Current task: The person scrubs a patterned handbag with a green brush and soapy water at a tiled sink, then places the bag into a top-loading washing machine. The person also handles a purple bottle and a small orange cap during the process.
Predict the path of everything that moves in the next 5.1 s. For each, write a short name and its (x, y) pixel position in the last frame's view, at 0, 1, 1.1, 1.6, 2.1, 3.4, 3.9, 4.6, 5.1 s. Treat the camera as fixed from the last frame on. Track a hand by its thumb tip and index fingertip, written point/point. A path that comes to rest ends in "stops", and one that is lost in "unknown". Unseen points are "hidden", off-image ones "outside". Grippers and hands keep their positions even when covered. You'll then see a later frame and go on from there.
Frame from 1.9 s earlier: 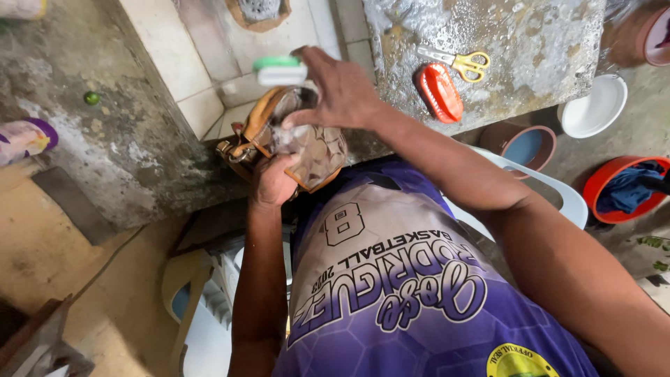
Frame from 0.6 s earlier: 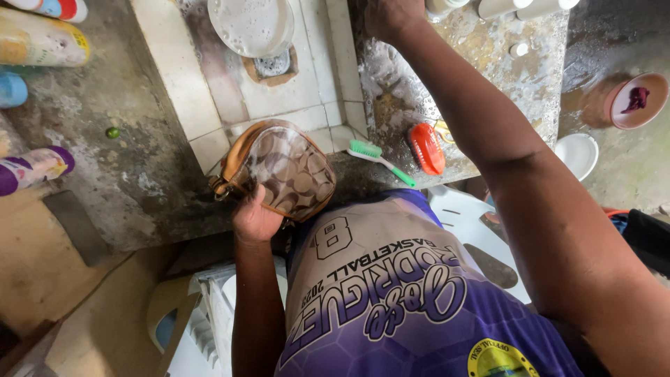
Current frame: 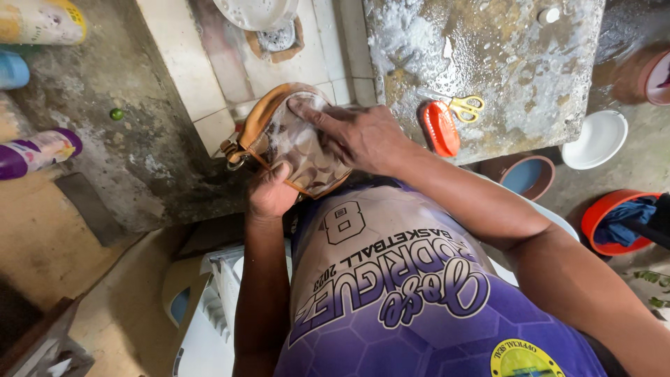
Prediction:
green and white handled brush: (394, 142) (394, 142) (394, 142) (382, 129) (373, 120) hidden (279, 24) (299, 123) (306, 118)
left hand: (282, 169)/(285, 119) (272, 174)/(284, 126) (272, 172)/(285, 126) (280, 172)/(287, 123) (255, 151)/(281, 129) (274, 150)/(290, 131) (262, 139)/(291, 122) (255, 139)/(294, 122) (255, 140)/(292, 123)
right hand: (326, 140)/(291, 98) outside outside (343, 131)/(323, 95) (374, 123)/(369, 101) unknown

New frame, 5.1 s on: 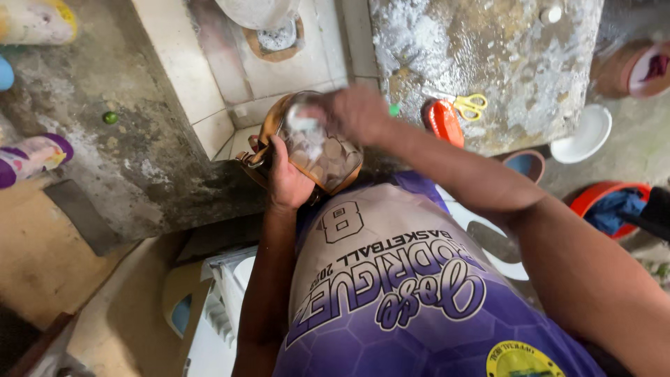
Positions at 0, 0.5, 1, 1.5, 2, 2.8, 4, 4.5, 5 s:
green and white handled brush: (327, 115) (327, 102) (333, 97) (312, 142) (321, 132) (354, 72) (342, 120) (327, 66) (311, 7)
left hand: (272, 137)/(308, 121) (274, 139)/(311, 120) (276, 140)/(310, 121) (244, 141)/(305, 129) (275, 148)/(311, 127) (287, 169)/(307, 128) (280, 119)/(317, 110) (271, 128)/(311, 113) (272, 115)/(316, 103)
right hand: (305, 117)/(304, 93) (310, 113)/(321, 101) (320, 105)/(330, 87) (298, 134)/(304, 112) (304, 132)/(308, 114) (340, 77)/(358, 78) (327, 144)/(320, 121) unknown

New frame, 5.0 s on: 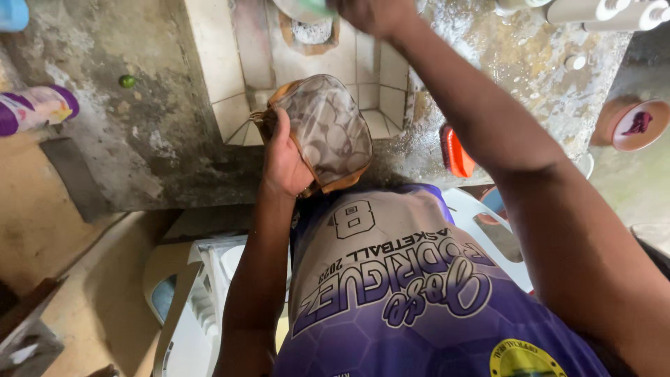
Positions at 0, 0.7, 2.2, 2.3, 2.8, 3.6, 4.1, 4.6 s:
green and white handled brush: (327, 6) (353, 113) (370, 128) (368, 94) (362, 83) (369, 155) (383, 102) (402, 112)
left hand: (281, 112)/(325, 103) (278, 109)/(317, 98) (289, 118)/(321, 111) (289, 117)/(320, 112) (293, 117)/(321, 111) (303, 118)/(323, 113) (298, 120)/(323, 116) (290, 127)/(316, 119)
right hand: (321, 20)/(343, 20) (332, 145)/(334, 128) (363, 120)/(371, 111) (365, 105)/(376, 92) (351, 104)/(376, 72) (363, 152)/(352, 114) (357, 109)/(342, 79) (391, 125)/(408, 95)

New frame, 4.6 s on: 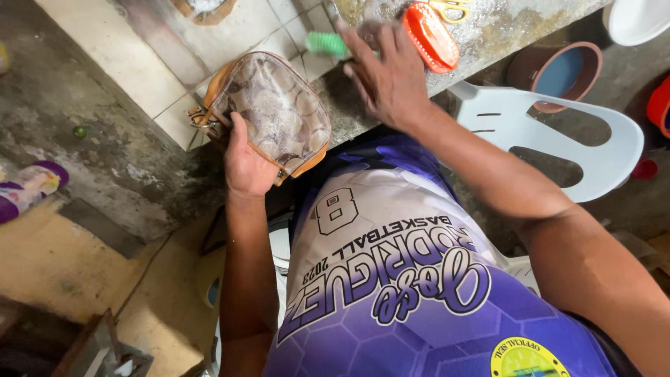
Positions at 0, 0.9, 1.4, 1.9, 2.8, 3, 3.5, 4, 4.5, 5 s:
brown patterned handbag: (272, 113) (271, 114) (268, 114) (263, 106) (262, 104) stops
green and white handled brush: (351, 49) (245, 6) stops
right hand: (340, 72)/(342, 28) (340, 70)/(330, 52) unknown

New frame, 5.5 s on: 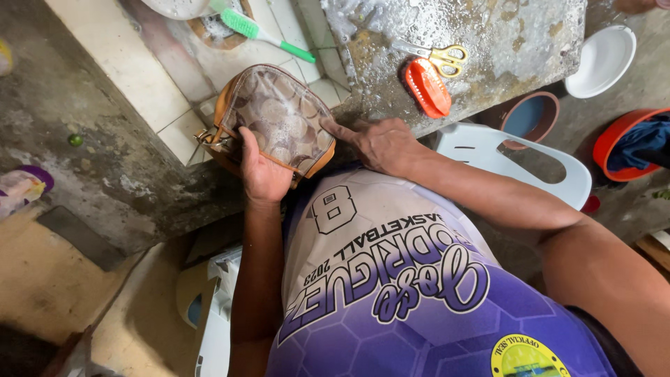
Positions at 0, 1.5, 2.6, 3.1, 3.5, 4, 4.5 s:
brown patterned handbag: (276, 119) (285, 119) (290, 120) (279, 144) (279, 143) (271, 122) (274, 128)
green and white handled brush: (267, 37) (267, 37) (277, 31) (292, 40) (308, 75) (328, 121) (314, 108)
left hand: (239, 129)/(276, 104) (250, 129)/(279, 104) (254, 133)/(282, 107) (252, 162)/(281, 140) (250, 157)/(280, 130) (253, 122)/(285, 103) (253, 121)/(285, 100)
right hand: (360, 150)/(325, 118) (357, 10)/outside (304, 38)/(297, 10) (311, 41)/(310, 30) unknown

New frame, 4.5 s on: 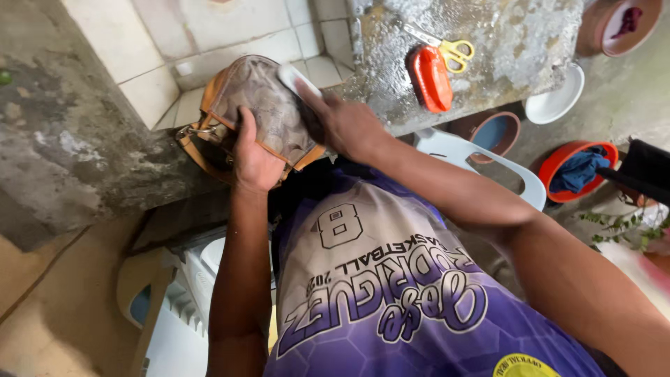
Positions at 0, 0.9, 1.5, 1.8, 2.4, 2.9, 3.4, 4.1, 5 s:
brown patterned handbag: (262, 113) (254, 114) (250, 116) (255, 113) (265, 112) (270, 107) (275, 107) (281, 110) (284, 117)
green and white handled brush: (314, 99) (315, 115) (295, 97) (314, 114) (324, 29) (342, 34) (333, 22) (355, 42) (370, 81)
left hand: (240, 101)/(278, 84) (235, 106)/(278, 89) (234, 109)/(276, 90) (236, 107)/(276, 90) (237, 107)/(277, 89) (242, 105)/(283, 89) (242, 107)/(284, 89) (250, 114)/(273, 90) (265, 108)/(279, 98)
right hand: (332, 134)/(308, 83) (335, 138)/(309, 93) (326, 137)/(305, 91) (334, 135)/(310, 93) (319, 59)/(340, 7) (313, 73)/outside (301, 58)/(330, 20) (330, 87)/(353, 19) (364, 90)/(369, 47)

